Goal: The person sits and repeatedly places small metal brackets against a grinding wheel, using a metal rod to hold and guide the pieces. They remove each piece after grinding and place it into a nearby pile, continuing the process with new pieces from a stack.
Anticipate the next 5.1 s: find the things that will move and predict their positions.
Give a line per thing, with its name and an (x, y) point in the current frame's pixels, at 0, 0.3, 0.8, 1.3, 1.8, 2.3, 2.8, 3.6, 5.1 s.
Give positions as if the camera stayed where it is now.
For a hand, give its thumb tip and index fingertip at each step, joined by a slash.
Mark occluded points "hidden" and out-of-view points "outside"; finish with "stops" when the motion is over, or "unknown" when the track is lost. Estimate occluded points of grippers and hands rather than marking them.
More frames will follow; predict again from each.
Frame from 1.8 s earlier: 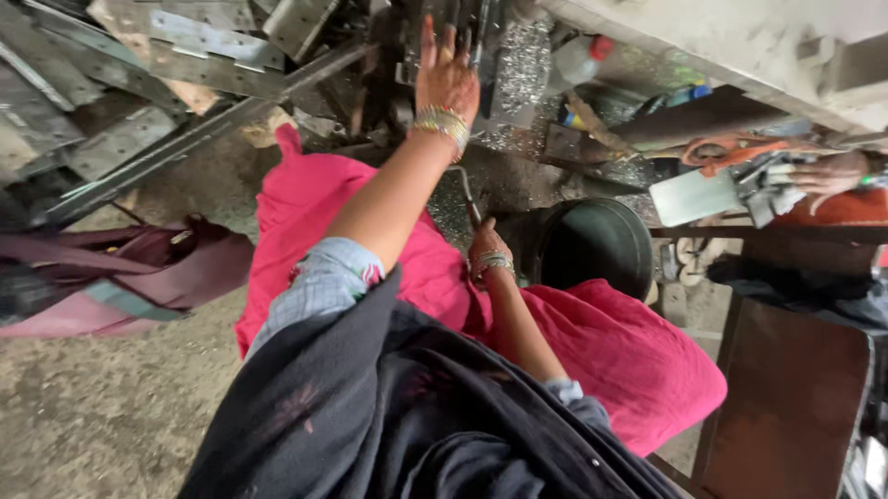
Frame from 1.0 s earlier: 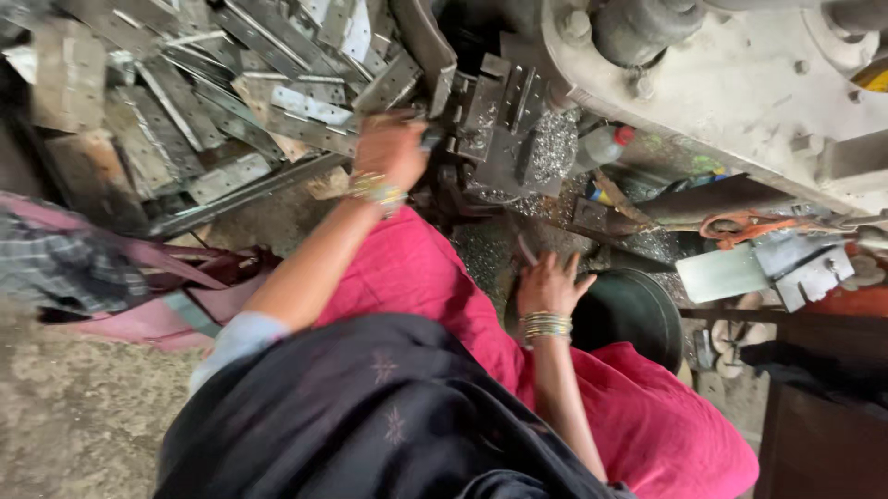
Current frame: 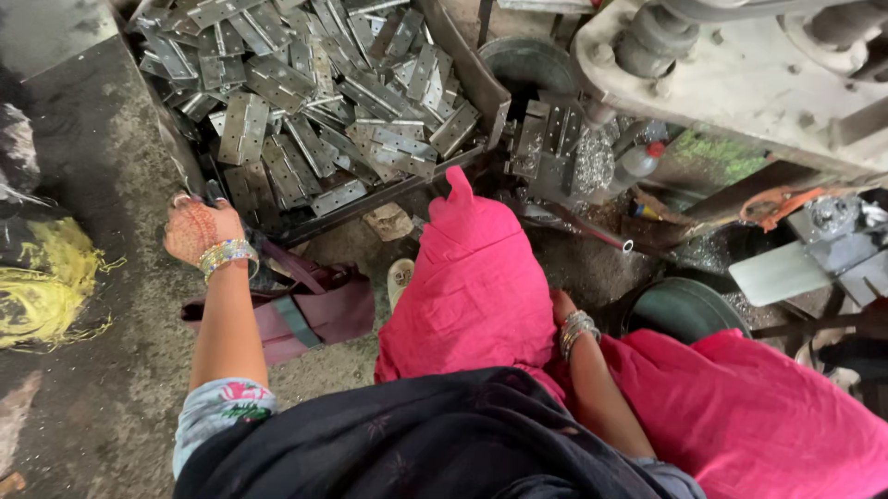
bent metal lever handle: (599, 233) (599, 233) (599, 233) (599, 234) (586, 235) (580, 235) (569, 241) (552, 275) (545, 275)
steel hinge with holes: (402, 148) (402, 148) (402, 148) (402, 148) (429, 145) (541, 171) (552, 164) hidden (549, 158)
left hand: (220, 201)/(196, 203) (232, 181)/(201, 183) (214, 193)/(187, 187) (326, 187)/(307, 155) (400, 176)/(405, 170) (522, 191)/(530, 176) (537, 210)/(534, 203) unknown
right hand: (545, 284)/(532, 284) (522, 291)/(515, 292) (502, 296)/(496, 293) (561, 251)/(572, 247) (576, 253)/(590, 245) (587, 250)/(591, 243) (580, 264)/(588, 252) (558, 303)/(569, 290) (550, 301)/(557, 297)

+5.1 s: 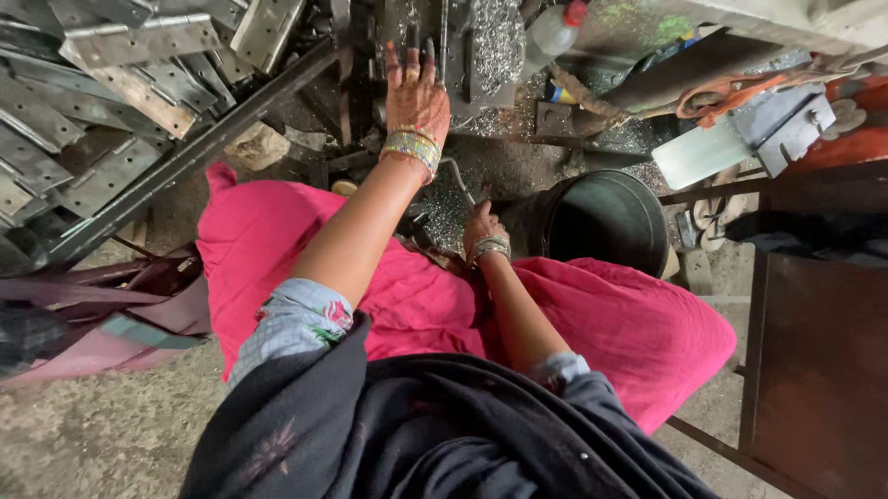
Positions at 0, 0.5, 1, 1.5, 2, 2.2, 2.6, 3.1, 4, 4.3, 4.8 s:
steel hinge with holes: (434, 42) (441, 34) (444, 13) outside (439, 4) (423, 19) (479, 89) (452, 51) (432, 56) (445, 46) (437, 37)
left hand: (439, 102)/(431, 102) (444, 66)/(439, 59) (429, 63)/(443, 21) (444, 35)/(443, 10) (440, 51)/(439, 31) (435, 84)/(423, 61) (455, 107)/(466, 83) (454, 94)/(449, 82) (430, 111)/(429, 96) (444, 101)/(435, 92) (443, 82)/(435, 79)
right hand: (475, 218)/(484, 209) (480, 218)/(488, 209) (483, 219)/(492, 206) (486, 215)/(496, 202) (481, 220)/(492, 211) (482, 208)/(490, 203) (487, 208)/(493, 205) (492, 210)/(495, 207) (491, 226)/(502, 206) (483, 227)/(489, 215) (479, 233)/(492, 214)

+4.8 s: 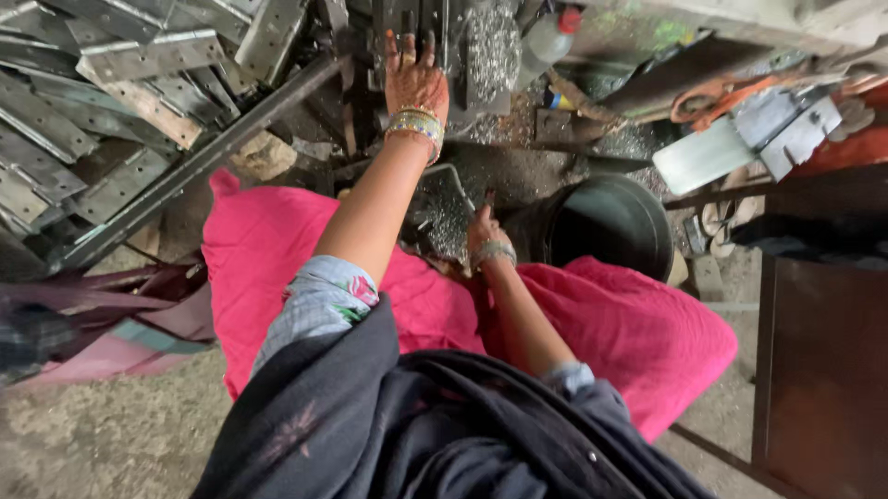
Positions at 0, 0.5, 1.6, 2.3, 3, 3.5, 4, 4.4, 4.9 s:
bent metal lever handle: (466, 198) (468, 189) (477, 190) (476, 193) (484, 185) (479, 179) (467, 195) (466, 198) (462, 191)
steel hinge with holes: (436, 30) (440, 2) (449, 15) (449, 15) (449, 15) hidden hidden hidden hidden
steel hinge with holes: hidden hidden hidden hidden outside (444, 62) (438, 59) (436, 44) (430, 30)
left hand: (442, 76)/(434, 73) (440, 46)/(432, 38) (275, 56)/(261, 32) (247, 43)/(237, 22) outside (456, 141)/(454, 109) (436, 116)/(430, 110) (441, 99)/(430, 85) (440, 63)/(438, 41)
right hand: (480, 227)/(492, 208) (483, 212)/(491, 202) (492, 211)/(499, 204) (490, 216)/(493, 208) (491, 212)/(501, 200) (490, 197)/(496, 190) (481, 221)/(490, 204) (472, 226)/(479, 211) (478, 218)/(484, 202)

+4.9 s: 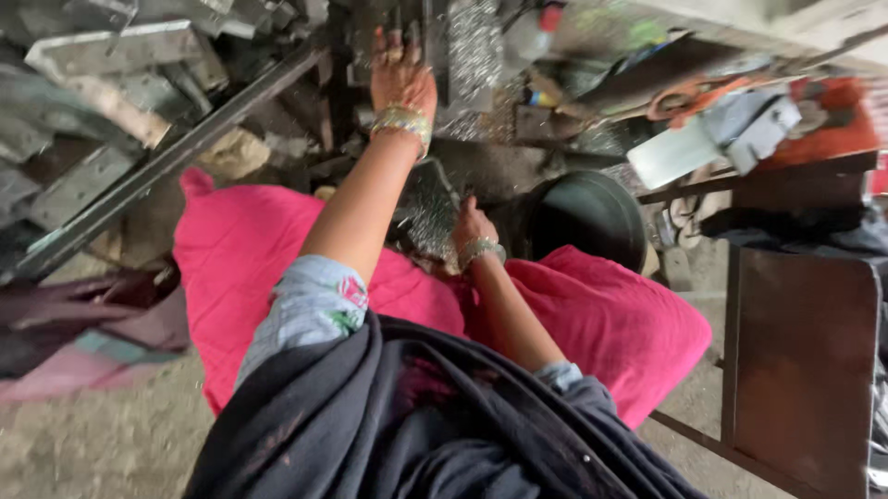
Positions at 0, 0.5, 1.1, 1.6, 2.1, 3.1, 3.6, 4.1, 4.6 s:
bent metal lever handle: (451, 193) (457, 197) (463, 184) (469, 202) (466, 186) (468, 187) (465, 198) stops
steel hinge with holes: (420, 30) (427, 21) (422, 12) (447, 64) (436, 75) (432, 41) (425, 33) (421, 33) (436, 18)
left hand: (430, 63)/(428, 42) (430, 57)/(432, 31) (424, 80)/(420, 59) (459, 82)/(455, 80) (435, 120)/(431, 111) (432, 81)/(424, 74) (427, 55)/(417, 38) (428, 69)/(421, 52) (436, 73)/(428, 58)
right hand: (467, 220)/(473, 203) (477, 225)/(484, 208) (479, 215)/(488, 204) (481, 217)/(482, 209) (483, 211)/(490, 207) (481, 223)/(489, 211) stops

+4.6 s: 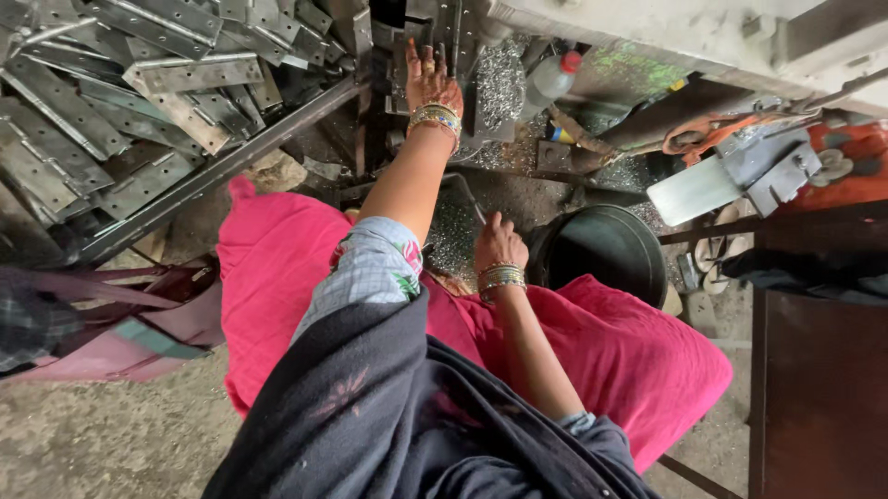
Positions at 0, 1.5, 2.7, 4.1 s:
steel hinge with holes: hidden (418, 84) (447, 61) (443, 53)
left hand: (451, 89)/(444, 76) (424, 115)/(421, 96) (450, 111)/(442, 101) (449, 97)/(441, 83)
right hand: (487, 232)/(495, 225) (485, 214)/(491, 211) (483, 231)/(491, 216) (472, 235)/(479, 221)

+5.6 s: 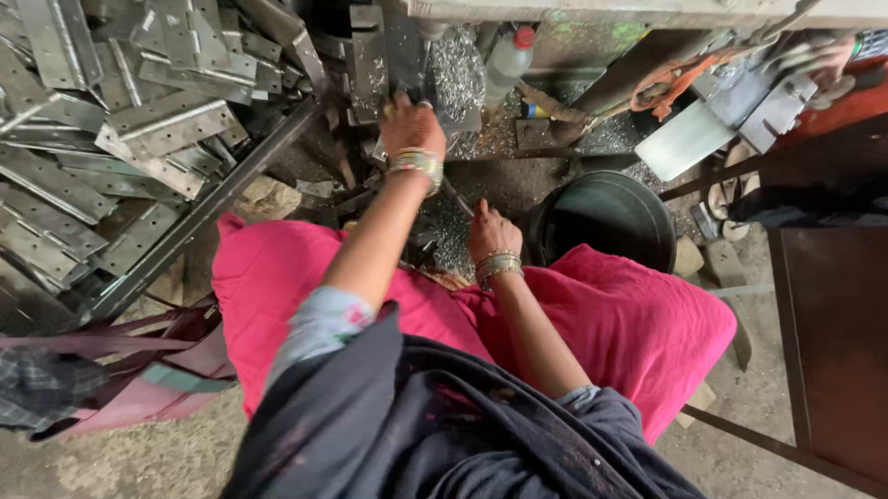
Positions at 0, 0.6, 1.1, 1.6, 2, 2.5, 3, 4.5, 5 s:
steel hinge with holes: (407, 67) (416, 96) (408, 76) (405, 65) (409, 66) (407, 57) (407, 59) (419, 65) hidden
steel hinge with holes: (169, 122) (169, 122) (169, 122) (169, 122) (169, 122) (169, 122) (169, 122) (327, 139) (403, 105)
left hand: (427, 112)/(422, 114) (419, 127)/(414, 121) (415, 111)/(408, 110) (414, 121)/(407, 119) (409, 90)/(401, 71) (398, 83)/(398, 80) (397, 104)/(397, 101) (311, 140)/(316, 127) (421, 138)/(415, 133)
right hand: (480, 219)/(483, 211) (480, 243)/(487, 226) (482, 228)/(492, 211) (479, 233)/(489, 220) (481, 236)/(490, 225) (477, 232)/(486, 214) (475, 237)/(482, 228) (494, 227)/(499, 220) (482, 229)/(489, 218)

